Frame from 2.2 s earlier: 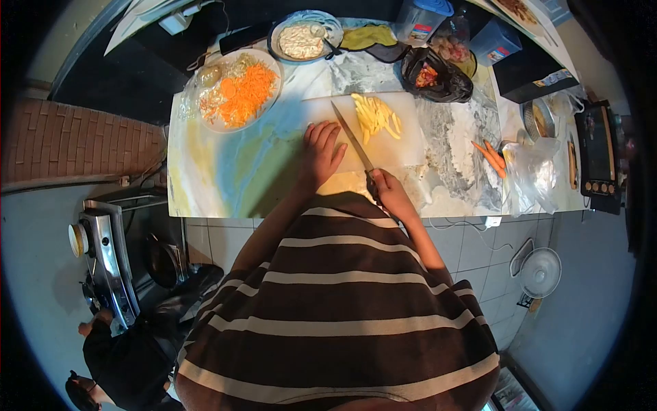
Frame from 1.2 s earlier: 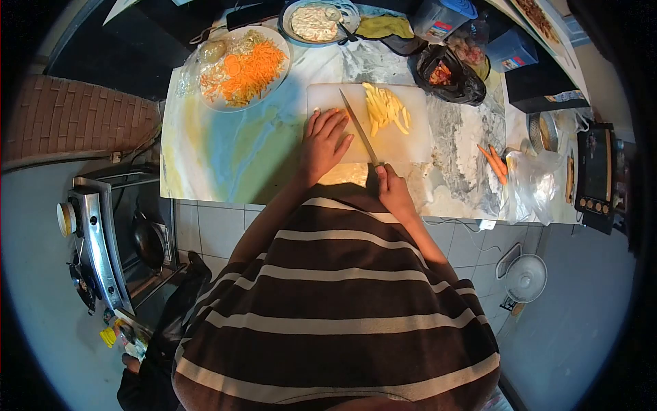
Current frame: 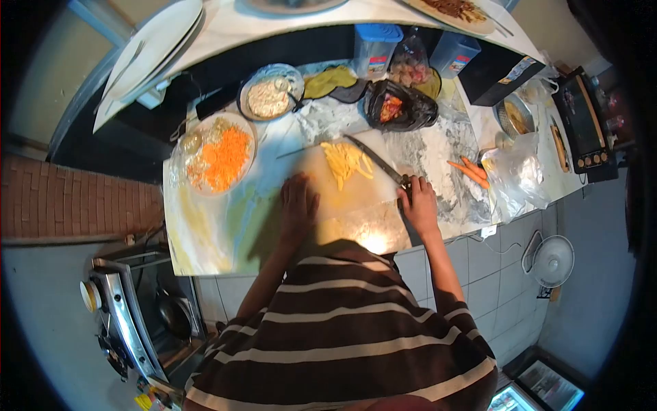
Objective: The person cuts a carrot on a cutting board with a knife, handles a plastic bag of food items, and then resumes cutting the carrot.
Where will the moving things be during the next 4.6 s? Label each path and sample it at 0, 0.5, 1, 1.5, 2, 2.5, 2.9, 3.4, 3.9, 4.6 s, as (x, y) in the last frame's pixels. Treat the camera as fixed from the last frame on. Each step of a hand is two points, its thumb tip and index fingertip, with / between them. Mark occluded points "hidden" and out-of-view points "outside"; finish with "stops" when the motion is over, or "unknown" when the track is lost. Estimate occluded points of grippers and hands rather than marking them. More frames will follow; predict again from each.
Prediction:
clear plastic bag of meatballs with red print: (410, 70) (410, 70) (428, 64) (421, 102) (394, 100) (390, 93) (388, 81) (384, 87) (381, 98) (375, 102)
left hand: (317, 194)/(307, 176) (315, 192)/(305, 172) (318, 176)/(305, 154) (414, 90)/(402, 80) (384, 93)/(382, 73) (370, 73)/(376, 64) (361, 51)/(366, 49) (368, 70)/(371, 61) (361, 85)/(367, 76) (360, 85)/(354, 76)
right hand: (404, 186)/(413, 177) (419, 46)/(427, 38) (440, 50)/(445, 48) (440, 74)/(446, 78) (410, 105)/(407, 84) (420, 89)/(411, 82) (425, 66)/(409, 64) (395, 86)/(393, 68) (407, 107)/(394, 85) (415, 110)/(407, 111)

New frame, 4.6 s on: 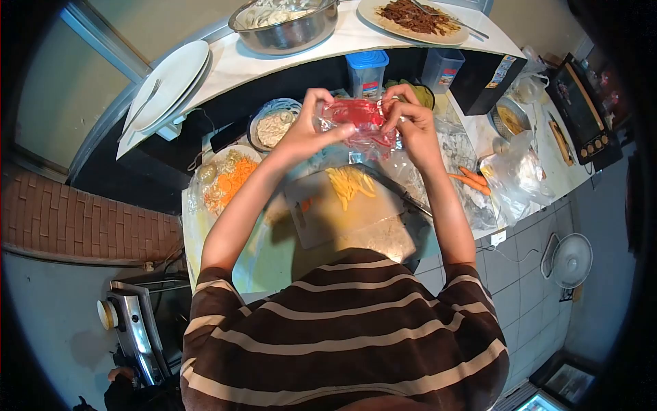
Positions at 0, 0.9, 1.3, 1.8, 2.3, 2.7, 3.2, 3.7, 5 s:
kitchen knife with dark handle: (393, 188) (393, 188) (393, 188) (393, 188) (389, 184) (396, 182) (339, 218) stops
clear plastic bag of meatballs with red print: (357, 123) (403, 135) (461, 103) (448, 115) stops
left hand: (342, 111)/(339, 103) (340, 130)/(336, 106) (307, 165)/(310, 158) (298, 169)/(302, 165) (311, 208)/(303, 196) (314, 210)/(304, 195) (320, 212)/(316, 202) stops
right hand: (393, 126)/(385, 128) (420, 148)/(422, 124) (468, 117)/(467, 97) (450, 121)/(453, 105) (407, 205)/(414, 192) (414, 208)/(414, 199) (355, 237)/(365, 237) (356, 235)/(364, 237) (352, 235)/(360, 241)

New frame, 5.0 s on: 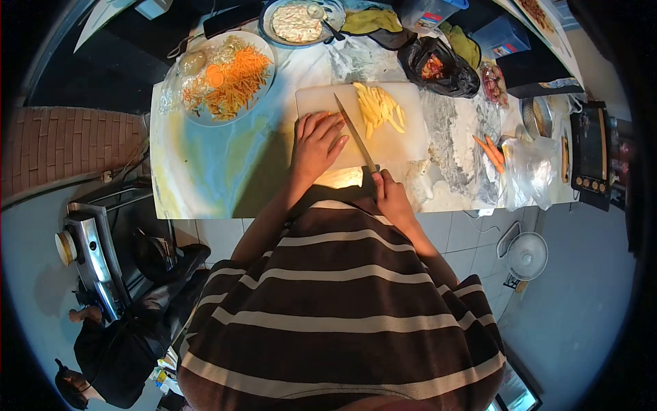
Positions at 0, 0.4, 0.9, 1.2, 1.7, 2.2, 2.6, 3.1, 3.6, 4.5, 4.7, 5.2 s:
kitchen knife with dark handle: (361, 146) (361, 147) (360, 147) (359, 144) (359, 144) (361, 147) (359, 144) (360, 141) (359, 143) (368, 138) (371, 142) (381, 143)
left hand: (343, 135)/(343, 121) (343, 136)/(344, 122) (343, 136)/(343, 123) (339, 133)/(335, 117) (340, 133)/(338, 119) (360, 82)/(358, 63) (391, 92)/(395, 66) (326, 118)/(327, 105) (343, 135)/(343, 117) (334, 129)/(332, 111) (336, 111)/(336, 103) (337, 105)/(336, 101)
right hand: (375, 171)/(379, 178) (374, 173)/(378, 180) (374, 172)/(378, 180) (372, 172)/(377, 179) (372, 172)/(378, 178) (371, 172)/(379, 176) (370, 173)/(379, 175) (374, 166)/(381, 172) (372, 168)/(379, 167) (385, 166)/(385, 168) (390, 163)/(385, 183) (396, 164)/(392, 183)

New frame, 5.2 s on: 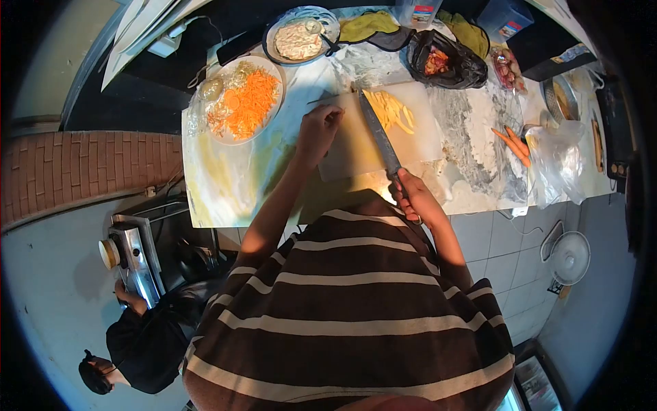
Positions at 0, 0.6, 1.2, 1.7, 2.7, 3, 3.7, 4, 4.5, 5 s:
kitchen knife with dark handle: (385, 147) (372, 156) (368, 161) (370, 154) stops
small orange carrot piece: (333, 117) (326, 130) (339, 133) (341, 134) (342, 129) stops
left hand: (339, 115)/(339, 111) (333, 128)/(330, 120) (340, 135)/(339, 129) (341, 142)/(337, 131) (351, 151)/(343, 130) stops
right hand: (401, 166)/(400, 186) (392, 176)/(395, 177) (387, 179)/(388, 178) (389, 174)/(392, 176) (387, 176)/(392, 176) (389, 179)/(397, 182) (387, 180)/(394, 184) (385, 181)/(393, 186) (381, 182)/(391, 186) (382, 182)/(394, 180)

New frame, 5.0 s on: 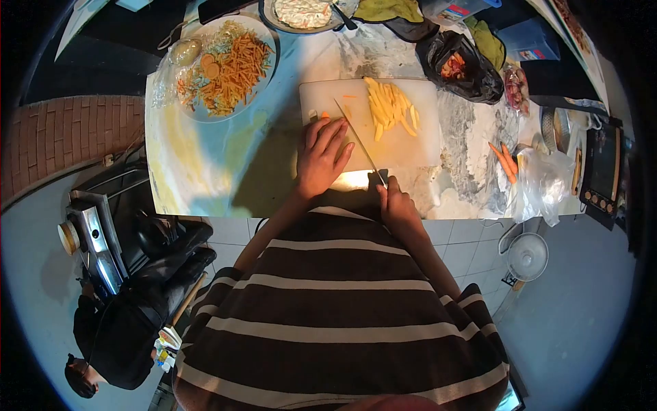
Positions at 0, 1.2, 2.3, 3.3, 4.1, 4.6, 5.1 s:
kitchen knife with dark handle: (365, 151) (373, 148) (370, 150) (370, 153) (370, 152) (370, 151) (374, 162)
right hand: (378, 185)/(389, 183) (392, 181)/(399, 180) (387, 184)/(392, 184) (385, 186)/(391, 187) (384, 185)/(392, 183) (385, 181)/(388, 183) (391, 191)/(396, 194)

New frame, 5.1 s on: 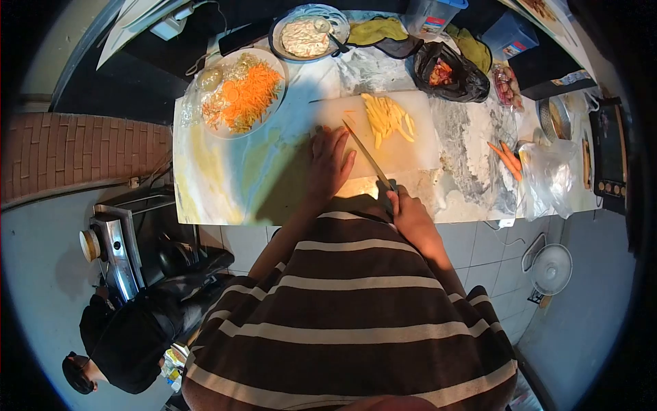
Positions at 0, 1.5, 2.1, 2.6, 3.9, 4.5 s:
left hand: (352, 152)/(346, 131) (354, 152)/(348, 130) (353, 151)/(347, 130) (348, 149)/(335, 128) (339, 147)/(335, 133) (347, 154)/(342, 135)
right hand: (391, 189)/(398, 195) (390, 183)/(393, 184) stops

